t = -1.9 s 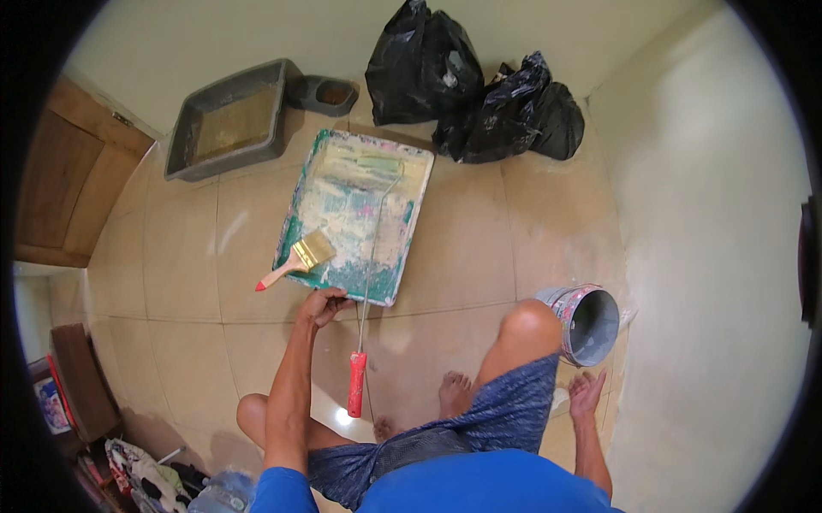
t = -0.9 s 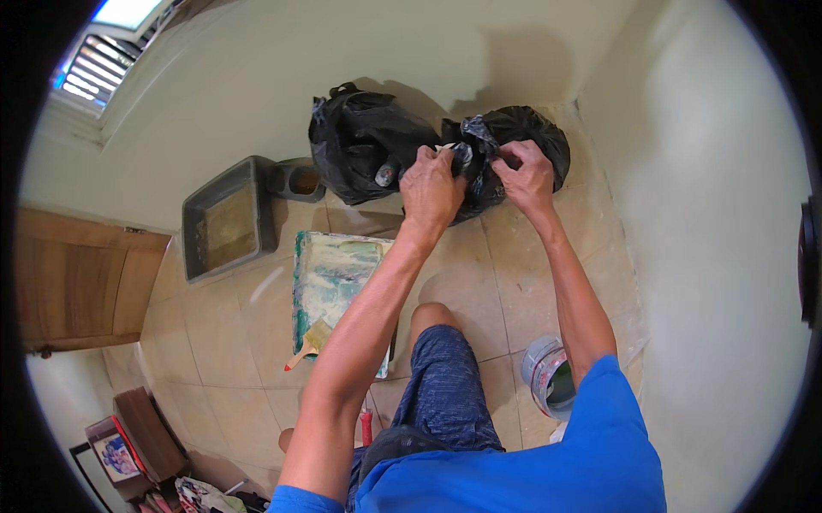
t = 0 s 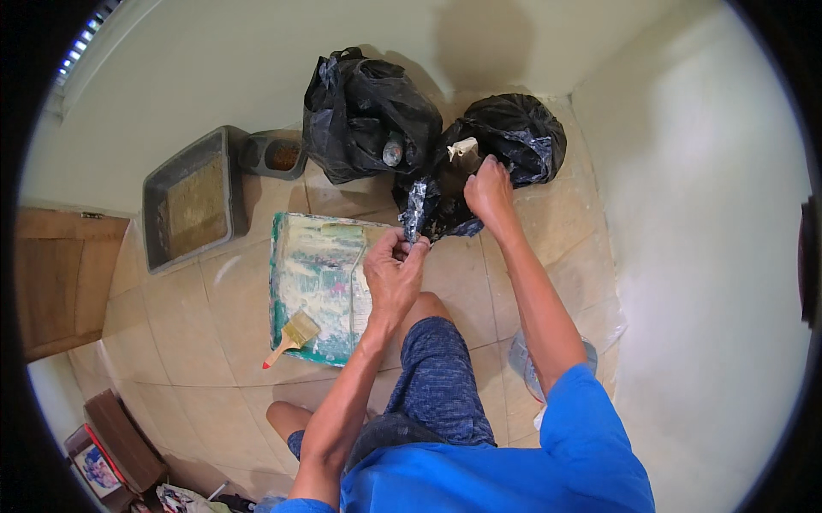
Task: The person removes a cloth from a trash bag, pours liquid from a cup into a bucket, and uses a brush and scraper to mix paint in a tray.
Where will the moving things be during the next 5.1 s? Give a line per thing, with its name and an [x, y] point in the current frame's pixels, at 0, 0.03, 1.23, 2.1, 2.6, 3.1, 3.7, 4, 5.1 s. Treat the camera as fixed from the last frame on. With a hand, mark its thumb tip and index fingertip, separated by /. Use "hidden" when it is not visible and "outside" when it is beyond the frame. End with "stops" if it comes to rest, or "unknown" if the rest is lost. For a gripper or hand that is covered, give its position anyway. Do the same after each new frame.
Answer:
paint roller with red handle: [352, 308] [352, 308] [352, 308] [352, 308] [352, 308] [354, 350] [343, 358] stops
paint-smeared black plastic bag: [444, 186] [445, 187] [465, 206] [503, 216] [539, 235] [580, 258] [572, 256] [581, 279] [547, 218]
cream plastic bag of paint: [462, 151] [462, 151] [476, 158] [535, 190] [603, 199] [659, 210] [640, 229] [668, 261] [696, 317]
left hand: [424, 241]/[417, 245] [426, 241]/[419, 245] [438, 228]/[427, 235] [468, 228]/[455, 229] [386, 325]/[371, 320] [353, 383]/[353, 384] [341, 426]/[339, 423] [387, 346]/[371, 332] [485, 230]/[487, 232]
right hand: [477, 173]/[485, 159] [477, 171]/[485, 156] [504, 145]/[500, 144] [603, 117]/[599, 118] unknown

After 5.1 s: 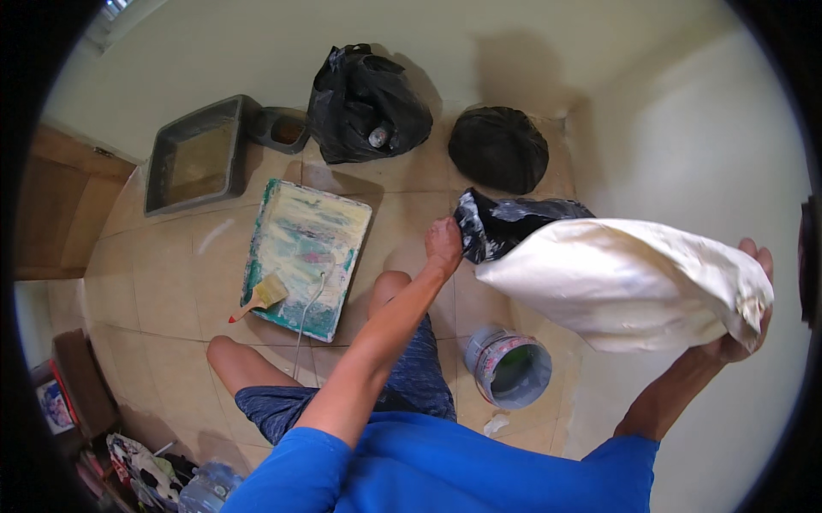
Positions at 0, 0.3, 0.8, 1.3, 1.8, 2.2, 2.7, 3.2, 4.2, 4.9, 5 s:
paint-smeared black plastic bag: [514, 224] [541, 207] [532, 173] [553, 242] [543, 233] [579, 181] [551, 170] stops
cream plastic bag of paint: [625, 282] [642, 302] [639, 318] [606, 308] [601, 322] [577, 309] [492, 313] [371, 313] [357, 302] [371, 287] [373, 283]
left hand: [452, 225]/[454, 228] [444, 186]/[445, 190] [471, 168]/[449, 157] [580, 227]/[597, 203] [594, 238]/[592, 229] [589, 189]/[580, 170] [440, 232]/[480, 232] [370, 280]/[421, 275] [325, 305]/[371, 296] [333, 293]/[376, 284] [340, 287]/[377, 280]
right hand: [766, 315]/[766, 238] [729, 291]/[746, 277] [728, 328]/[719, 328] [683, 330]/[674, 330] [658, 341]/[648, 345] [628, 330]/[622, 328] [577, 329]/[572, 333] [342, 251]/[353, 271] [336, 201]/[343, 211] [345, 201]/[352, 207] [347, 199]/[355, 205]

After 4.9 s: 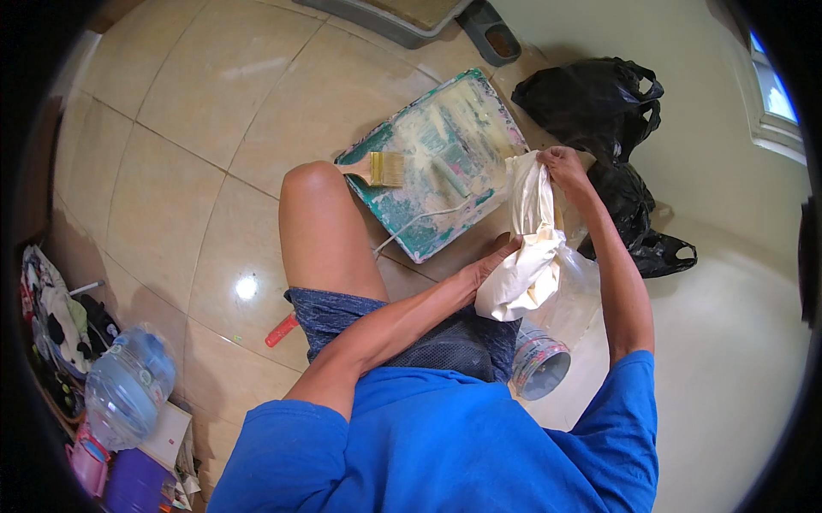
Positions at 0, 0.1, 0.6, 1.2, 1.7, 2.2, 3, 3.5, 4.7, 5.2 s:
cream plastic bag of paint: [527, 244] [528, 241] [534, 225] [535, 199] [542, 192] [545, 182] [561, 207] [554, 235] [541, 180] [544, 187]
left hand: [521, 232]/[550, 248] [524, 230]/[552, 246] [520, 237]/[534, 239] [543, 204]/[560, 201] [548, 196]/[561, 194] [562, 181]/[579, 183] [562, 214]/[582, 220] [563, 234]/[587, 239] [542, 182]/[569, 186] [547, 193]/[572, 199]
right hand: [538, 154]/[538, 163] [538, 154]/[539, 163] [545, 143]/[544, 152] [542, 106]/[542, 115] [549, 100]/[548, 108] [553, 85]/[549, 95] [570, 118]/[569, 125] [569, 158]/[569, 167] [554, 84]/[551, 95] [556, 91]/[553, 101]

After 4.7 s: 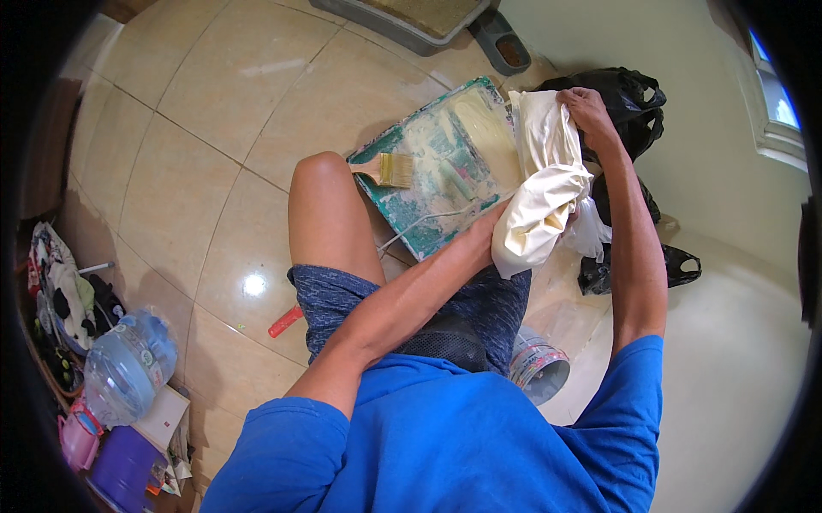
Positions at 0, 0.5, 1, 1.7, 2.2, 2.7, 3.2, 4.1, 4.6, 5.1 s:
paint-smeared black plastic bag: [668, 265] [668, 265] [668, 265] [668, 265] [668, 265] [668, 265] [668, 265] [668, 265] [656, 267] [683, 297]
cream plastic bag of paint: [542, 183] [546, 191] [551, 197] [546, 203] [560, 199] [591, 212] [603, 205] [716, 337] [681, 357] [708, 361]
left hand: [542, 184]/[569, 189] [547, 195]/[572, 202] [549, 205]/[571, 214] [554, 234]/[560, 243] [548, 249]/[543, 215] [556, 252]/[529, 194] [453, 237]/[429, 209] [579, 223]/[563, 227] [640, 219]/[632, 205] [630, 255]/[643, 242]
right hand: [556, 92]/[554, 102] [558, 98]/[556, 108] [564, 105]/[560, 116] [559, 133]/[557, 135] [598, 161]/[593, 162] [637, 216]/[635, 206] [636, 205]/[636, 202] [723, 350]/[723, 349] [700, 387]/[700, 383] [722, 383]/[724, 378]

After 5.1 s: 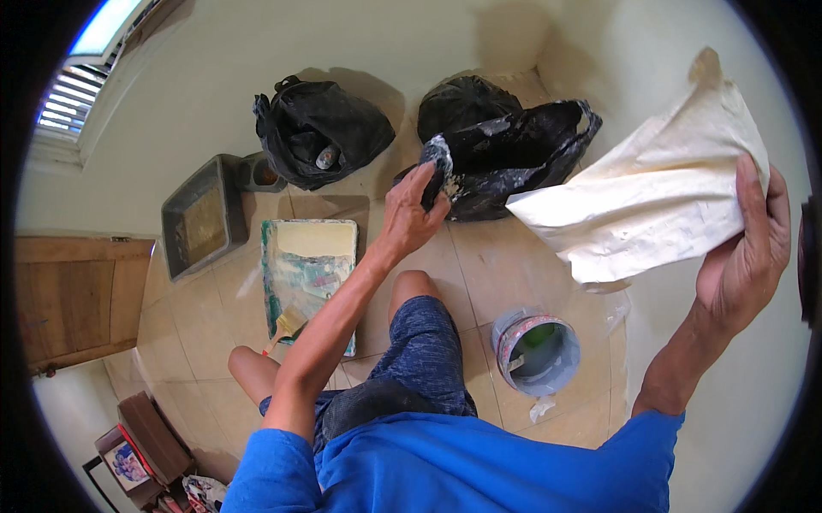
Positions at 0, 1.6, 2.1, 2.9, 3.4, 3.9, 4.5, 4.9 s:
paint-smeared black plastic bag: [507, 160] [476, 183] [396, 58] [395, 127] stops
cream plastic bag of paint: [655, 192] [467, 144] [431, 127] [389, 110] [369, 93] [371, 114] stops
left hand: [442, 193]/[436, 165] [445, 156]/[430, 114] [418, 26]/[372, 8] [397, 157]/[366, 149] [369, 235]/[346, 216] [349, 282]/[325, 263] [311, 351]/[314, 350] [310, 343]/[316, 343]
right hand: [749, 173]/[746, 154] [471, 146]/[474, 144] [384, 24]/[389, 25] [401, 98]/[399, 93] [387, 86]/[387, 82] [382, 106]/[384, 90] [572, 272]/[582, 252] [559, 367]/[556, 367]

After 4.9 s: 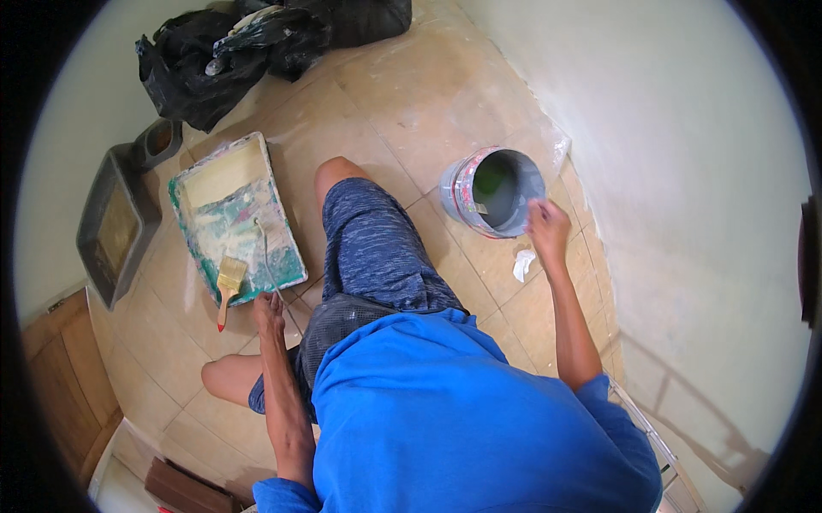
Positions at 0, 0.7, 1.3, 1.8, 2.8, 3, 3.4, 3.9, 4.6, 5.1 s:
gray bucket with pink label: [493, 191] [493, 191] [493, 191] [493, 191] [493, 191] [493, 191] [500, 193] [492, 194] [421, 166] [382, 192]
green plastic cup: [488, 180] [497, 179] [516, 195] [524, 199] [545, 200] [547, 198] [545, 195] [520, 173] [421, 109] [250, 146]
left hand: [263, 295]/[268, 293] [300, 250]/[297, 249] [479, 209]/[463, 211] [481, 216]/[462, 220] [483, 219]/[463, 224] [473, 193]/[450, 201] [465, 182]/[456, 174] [463, 186]/[452, 178] [392, 167]/[379, 162] [245, 296]/[237, 278]
right hand: [531, 204]/[529, 207] [498, 192]/[501, 186] [514, 201]/[519, 199] [532, 203]/[536, 204] [542, 211]/[548, 204] [544, 211]/[550, 206] [541, 213]/[547, 207] [530, 191]/[536, 183] [462, 116]/[468, 104] [275, 138]/[277, 124]

